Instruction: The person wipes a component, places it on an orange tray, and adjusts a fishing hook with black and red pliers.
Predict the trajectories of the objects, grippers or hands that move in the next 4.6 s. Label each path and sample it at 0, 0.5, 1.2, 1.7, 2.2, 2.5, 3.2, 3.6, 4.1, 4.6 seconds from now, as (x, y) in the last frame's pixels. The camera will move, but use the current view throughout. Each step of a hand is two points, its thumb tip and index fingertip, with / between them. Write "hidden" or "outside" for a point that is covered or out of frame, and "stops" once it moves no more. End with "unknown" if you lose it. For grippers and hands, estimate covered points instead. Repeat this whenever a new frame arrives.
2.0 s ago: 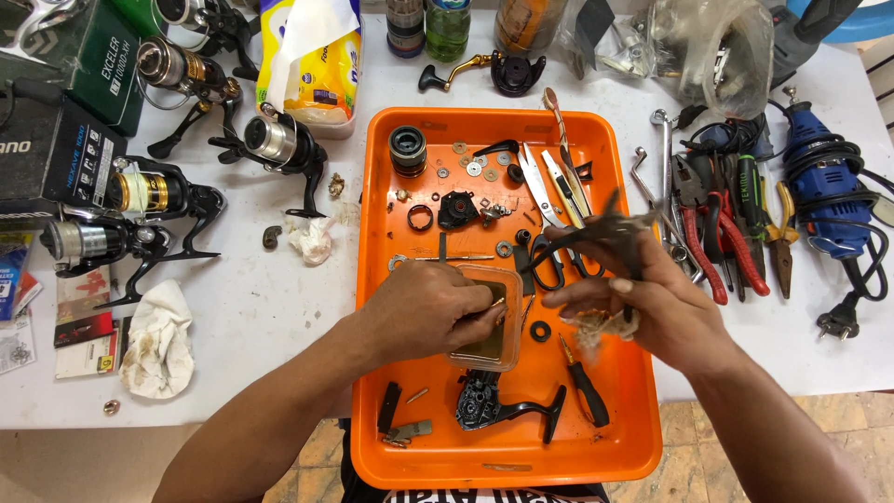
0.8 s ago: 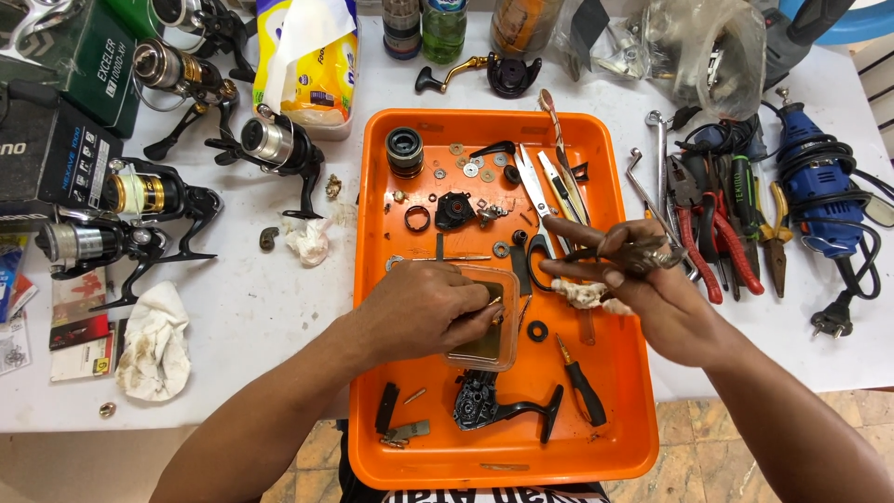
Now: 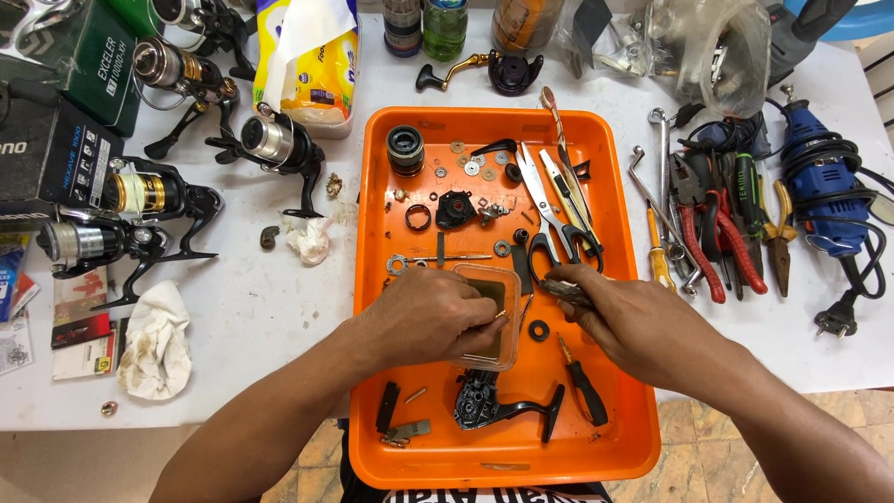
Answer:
black pliers: (573, 293) (566, 302) (552, 302) (538, 288) (533, 283) (530, 284) (531, 286) (541, 273) (523, 271) (501, 269)
curved gold wire with black end piece: (499, 314) (499, 305) (491, 301) (489, 295) (488, 295) (487, 296) (487, 297) (480, 275) (452, 259) (422, 244)
left hand: (497, 326)/(475, 333) (494, 309)/(462, 325) (473, 301)/(435, 326) (473, 323)/(437, 335) (474, 333)/(440, 345) (469, 336)/(433, 349) (464, 334)/(431, 346) (477, 332)/(443, 316) (509, 301)/(498, 234) (515, 280)/(515, 254)
right hand: (578, 308)/(553, 277) (575, 315)/(565, 310) (561, 318)/(553, 281) (546, 302)/(539, 272) (538, 296)/(539, 269) (536, 295)/(536, 274) (543, 291)/(546, 272) (538, 277)/(548, 257) (499, 287)/(570, 183) (497, 304)/(551, 181)

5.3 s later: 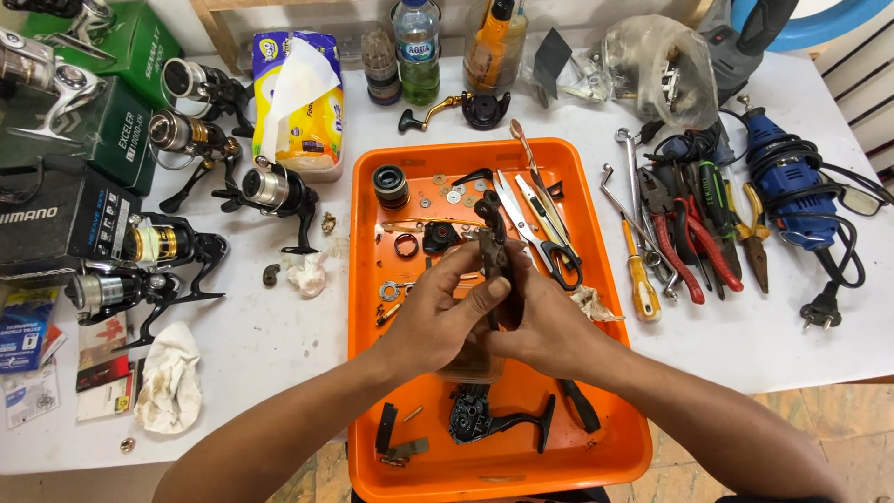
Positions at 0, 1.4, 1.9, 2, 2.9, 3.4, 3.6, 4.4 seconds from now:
black pliers: (497, 279) (470, 300) (464, 295) (468, 296) (470, 296) (463, 292) (464, 291) (477, 282)
red-handled long-nose pliers: (684, 228) (689, 212) (733, 174) (763, 173) (534, 283) (530, 273) (529, 269) (540, 277)
curved gold wire with black end piece: (450, 222) (449, 244) (441, 239) (449, 237) (445, 230) (430, 229) (429, 228) (441, 222)
left hand: (503, 278)/(511, 242) (457, 296)/(486, 327) (451, 290)/(480, 327) (450, 289)/(485, 327) (453, 294)/(489, 328) (451, 300)/(488, 318) (455, 292)/(490, 317) (462, 268)/(499, 298)
right hand: (474, 333)/(486, 288) (668, 217)/(699, 232) (729, 184)/(740, 180) (767, 184)/(764, 157) (566, 291)/(554, 255) (558, 268)/(547, 240) (555, 248)/(543, 235) (573, 295)/(527, 282)

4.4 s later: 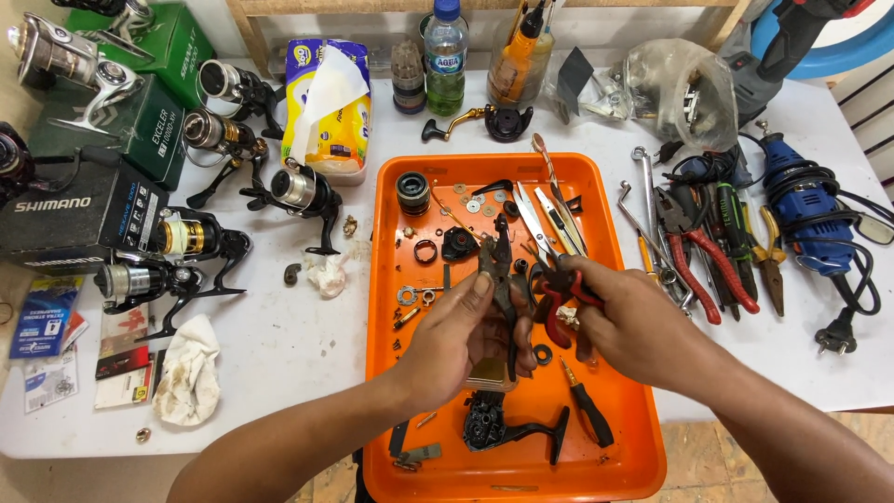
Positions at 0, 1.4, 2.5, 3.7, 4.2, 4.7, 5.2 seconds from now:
black pliers: (500, 291) (497, 295) (498, 301) (489, 298) (495, 307) stops
red-handled long-nose pliers: (560, 289) (551, 264) (544, 278) (528, 288) (533, 286) (536, 287) (544, 291)
curved gold wire with black end piece: (468, 231) (462, 239) (461, 249) (458, 263) (462, 266) (463, 268) (471, 263)
left hand: (487, 277)/(521, 308) (477, 285)/(522, 305) (489, 294)/(520, 327) (486, 298)/(520, 317) (494, 305)/(518, 334) (496, 304)/(517, 336) (500, 309)/(508, 346)
right hand: (592, 308)/(545, 294) (575, 253)/(568, 238) (554, 267)/(569, 266) (540, 290)/(546, 282) (541, 258)/(558, 279) (544, 267)/(560, 279) (550, 262)/(572, 282)

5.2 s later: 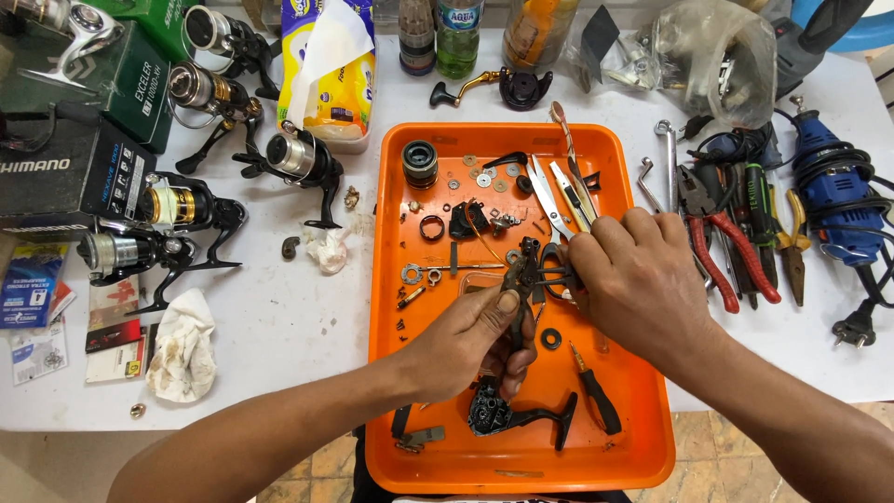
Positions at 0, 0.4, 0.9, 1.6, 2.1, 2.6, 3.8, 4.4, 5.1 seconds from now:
black pliers: (518, 298) (523, 298) (523, 298) (521, 287) (521, 288) (531, 303) (494, 323) (525, 315) (502, 311)
red-handled long-nose pliers: (564, 277) (567, 283) (558, 281) (551, 273) (560, 272) (579, 288) (607, 261) (577, 264) (596, 269)
curved gold wire with black end piece: (487, 245) (487, 248) (476, 253) (471, 254) (476, 256) (503, 249) (500, 268) (510, 245) (521, 289)
left hand: (518, 296)/(525, 336) (523, 301)/(535, 341) (521, 295)/(543, 325) (520, 286)/(548, 300) (524, 289)/(543, 318) (529, 302)/(545, 342) (477, 302)/(492, 370) (520, 311)/(537, 353) (497, 324)/(505, 328)
right hand: (572, 245)/(596, 267) (569, 251)/(595, 274) (562, 269)/(580, 277) (560, 286)/(578, 284) (576, 261)/(586, 272) (617, 256)/(618, 284) (568, 274)/(548, 261) (538, 287)/(537, 270) (546, 271)/(536, 263)

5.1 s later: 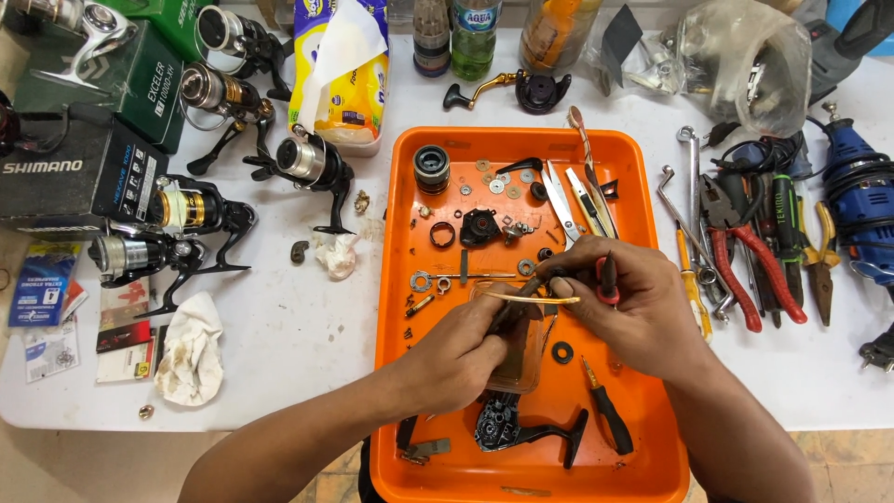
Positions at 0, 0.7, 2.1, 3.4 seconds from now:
black pliers: (508, 319) (507, 315) (494, 314) (499, 344)
red-handled long-nose pliers: (608, 279) (552, 354) (561, 277) (573, 314)
curved gold wire with black end piece: (528, 298) (458, 270) (445, 277) (464, 278)
left hand: (502, 332)/(511, 337) (503, 337)/(516, 336) (488, 340)/(511, 336) (499, 358)/(542, 357)
right hand: (555, 281)/(544, 271) (533, 328)/(529, 300) (593, 284)/(601, 268) (617, 284)/(617, 304)

